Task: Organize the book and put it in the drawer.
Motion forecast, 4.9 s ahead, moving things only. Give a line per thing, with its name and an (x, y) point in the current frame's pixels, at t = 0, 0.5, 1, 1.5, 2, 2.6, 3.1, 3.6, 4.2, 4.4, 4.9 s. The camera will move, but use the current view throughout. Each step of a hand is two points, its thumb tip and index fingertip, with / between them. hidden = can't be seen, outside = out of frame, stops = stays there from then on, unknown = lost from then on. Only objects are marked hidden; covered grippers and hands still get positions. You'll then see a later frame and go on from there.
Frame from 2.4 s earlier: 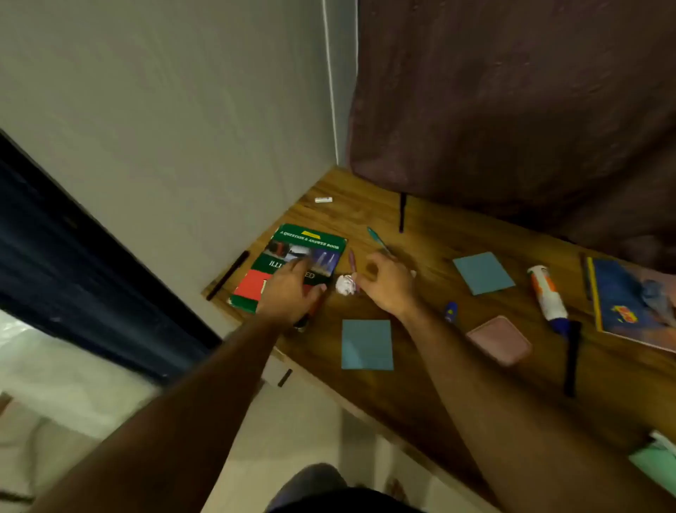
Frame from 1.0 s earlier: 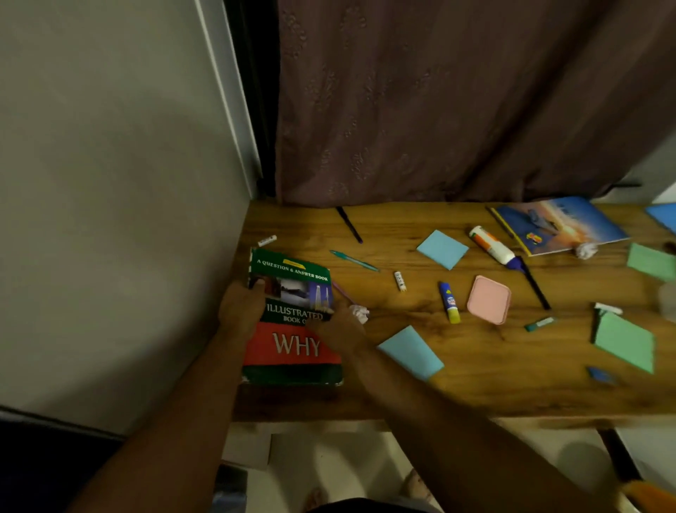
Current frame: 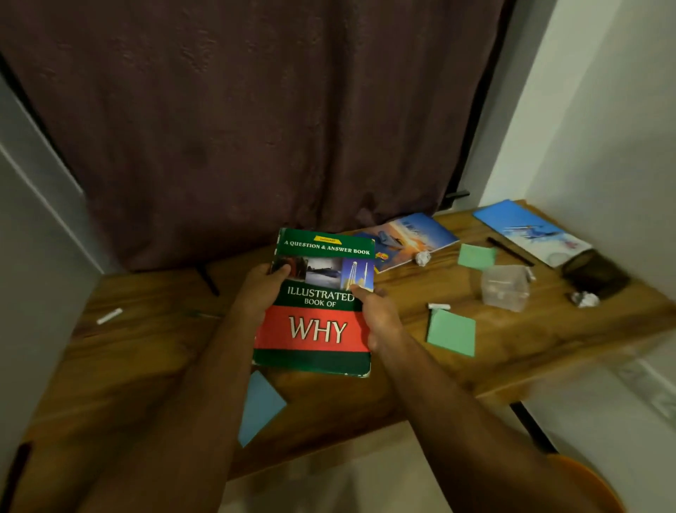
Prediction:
green and red WHY book: (320, 300) (398, 290) (385, 234) (397, 228) (408, 241) (410, 238) (407, 233) (426, 220) (505, 201) (530, 194) (540, 209)
dark blue notebook with yellow spine: (401, 241) (401, 241) (401, 241) (401, 241) (401, 241) (406, 250) (397, 248) (411, 245) (500, 226) (531, 220) (542, 227)
left hand: (289, 266)/(292, 270) (374, 264)/(372, 276) (371, 208)/(370, 211) (382, 209)/(380, 209) (395, 224)/(391, 225) (402, 215)/(399, 217) (403, 205)/(406, 207) (413, 196)/(417, 198) (474, 193)/(471, 199) (498, 194)/(495, 198) (520, 217)/(509, 224)
right hand: (349, 289)/(356, 293) (427, 287)/(428, 289) (399, 251)/(397, 249) (407, 235)/(408, 235) (420, 236)/(417, 242) (423, 232)/(419, 241) (417, 239)/(418, 247) (450, 229)/(461, 226) (537, 194)/(533, 195) (561, 180)/(557, 183) (563, 188)/(553, 189)

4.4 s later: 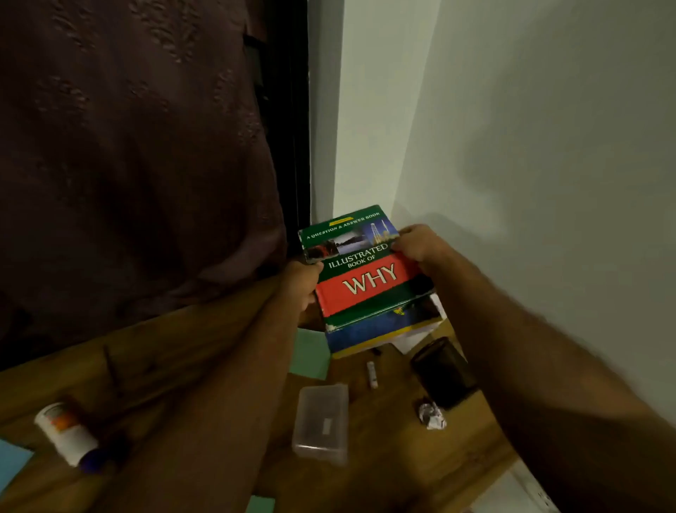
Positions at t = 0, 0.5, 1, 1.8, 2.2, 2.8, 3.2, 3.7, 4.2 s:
green and red WHY book: (362, 264) (390, 268) (384, 283) (387, 277) (389, 244) (254, 256) (124, 363) (173, 406) (180, 423)
dark blue notebook with yellow spine: (372, 294) (402, 282) (395, 296) (398, 291) (394, 254) (261, 264) (104, 380) (150, 417) (152, 397)
light blue and white Alpine notebook: (414, 334) (414, 334) (414, 334) (403, 281) (407, 243) (277, 277) (12, 459) outside (18, 508)
left hand: (322, 266)/(322, 268) (365, 283)/(356, 289) (360, 287)/(359, 293) (370, 270)/(366, 272) (365, 232)/(358, 231) (204, 254)/(202, 240) (42, 379)/(41, 359) (103, 417)/(96, 386) (123, 435)/(103, 388)
right hand: (395, 247)/(393, 247) (413, 239)/(404, 239) (399, 267)/(400, 267) (402, 267)/(400, 267) (404, 224)/(402, 240) (290, 228)/(291, 234) (168, 325)/(177, 320) (212, 377)/(222, 361) (217, 402)/(231, 362)

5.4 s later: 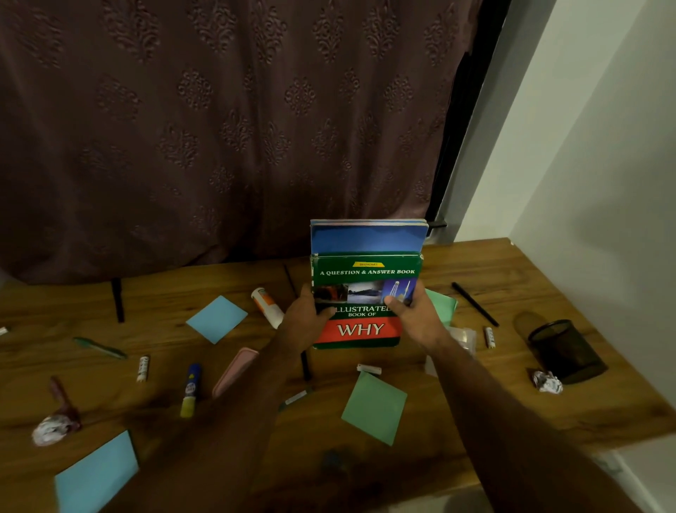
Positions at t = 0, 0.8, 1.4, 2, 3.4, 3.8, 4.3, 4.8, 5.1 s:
green and red WHY book: (362, 300) (364, 286) (399, 312) (507, 398) (379, 429) (518, 418) (538, 343) (528, 271) (512, 278)
dark blue notebook with yellow spine: (367, 269) (368, 253) (398, 284) (502, 366) (375, 395) (512, 387) (531, 327) (522, 266) (508, 277)
light blue and white Alpine notebook: (367, 264) (367, 251) hidden hidden hidden hidden hidden hidden hidden
left hand: (334, 306)/(318, 287) (327, 289)/(317, 267) (368, 296)/(363, 294) (496, 386)/(482, 380) (352, 419)/(344, 414) (510, 401)/(497, 401) (535, 319)/(526, 326) (516, 253)/(503, 262) (491, 261)/(492, 269)
right hand: (386, 296)/(397, 282) (391, 284)/(399, 272) (433, 298)/(437, 296) (569, 396)/(565, 391) (417, 419)/(421, 413) (578, 415)/(577, 411) (612, 344)/(608, 342) (585, 268)/(575, 264) (562, 272)/(552, 269)

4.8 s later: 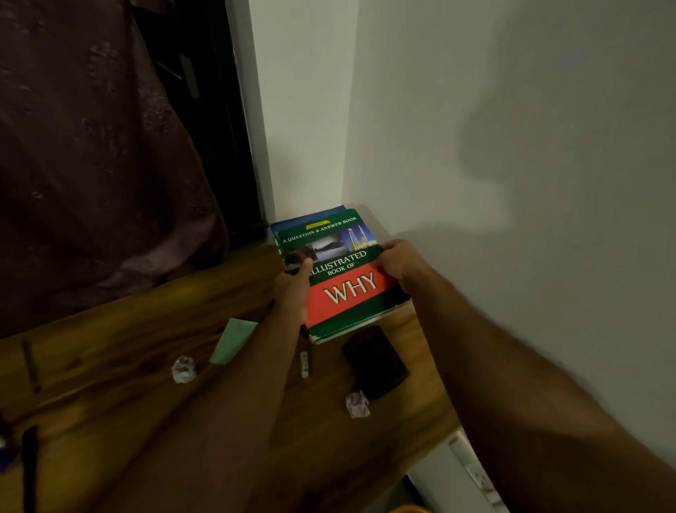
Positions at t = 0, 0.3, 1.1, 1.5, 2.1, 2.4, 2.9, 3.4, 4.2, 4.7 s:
green and red WHY book: (340, 271) (338, 275) (345, 286) stops
wooden desk drawer: (333, 512) (333, 512) (333, 512) (333, 512) (333, 512) (333, 512) outside outside outside outside
left hand: (310, 262)/(304, 273) (305, 266)/(306, 277) (329, 265)/(330, 274) (367, 280)/(362, 278) (387, 506)/(386, 485) outside outside outside outside outside
right hand: (379, 264)/(373, 260) (372, 264)/(367, 261) (362, 264)/(369, 260) (401, 298)/(397, 307) (417, 480)/(387, 495) (413, 469)/(369, 476) (400, 469)/(363, 469) (402, 482)/(369, 478) outside outside

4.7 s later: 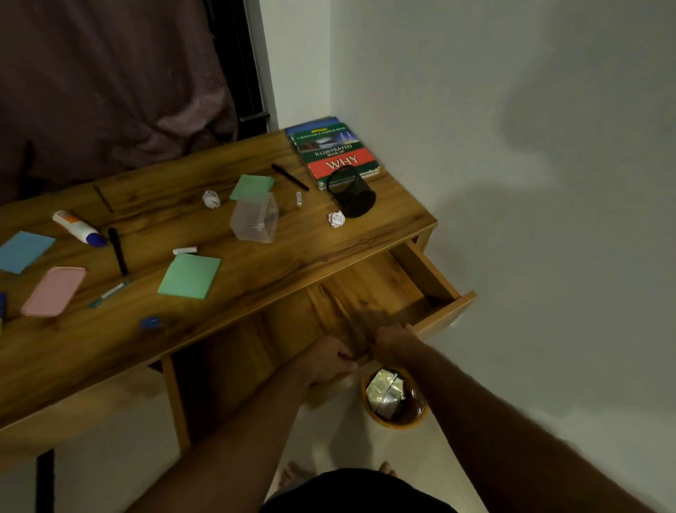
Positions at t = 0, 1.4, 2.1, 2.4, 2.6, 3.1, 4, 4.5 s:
green and red WHY book: (334, 154) (335, 156) (335, 162) (331, 149) (328, 131) (344, 147) (348, 318) (322, 374)
dark blue notebook with yellow spine: (330, 148) (331, 151) (331, 159) (329, 148) (326, 131) (338, 137) (347, 302) (328, 358)
left hand: (356, 367)/(350, 368) (306, 137)/(301, 145) (310, 144)/(310, 147) (308, 122)/(305, 126) (303, 102)/(298, 108) (315, 111)/(311, 112) (319, 304)/(320, 300) (299, 345)/(301, 357)
right hand: (371, 344)/(373, 342) (363, 135)/(365, 139) (347, 144)/(352, 147) (349, 134)/(351, 135) (349, 117)/(350, 125) (371, 115)/(370, 131) (394, 315)/(392, 315) (366, 384)/(362, 383)

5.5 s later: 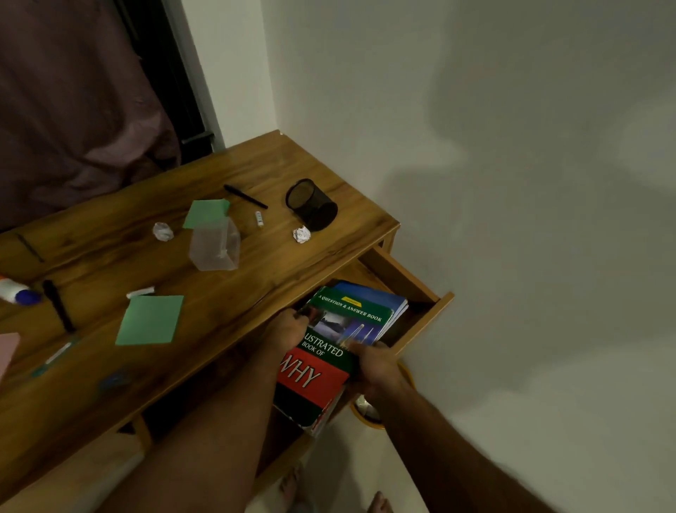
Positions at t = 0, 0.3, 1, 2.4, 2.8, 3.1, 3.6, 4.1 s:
green and red WHY book: (321, 351) (318, 326) (325, 294) (386, 270) (389, 272) (399, 255) stops
wooden desk drawer: (290, 376) (290, 376) (290, 376) (290, 376) (290, 376) (290, 376) (302, 372) (291, 344)
left hand: (305, 317)/(304, 325) (312, 316)/(310, 320) (303, 326)/(304, 331) (338, 317)/(332, 324) (349, 321)/(340, 313) (357, 354)/(356, 355) (356, 401)/(339, 372) (318, 350)/(295, 306)
right hand: (348, 343)/(345, 342) (357, 336)/(353, 336) (349, 286)/(351, 288) (368, 302)/(368, 297) (367, 308)/(364, 305) (370, 368)/(359, 363) (374, 380)/(343, 356) (338, 336)/(310, 299)

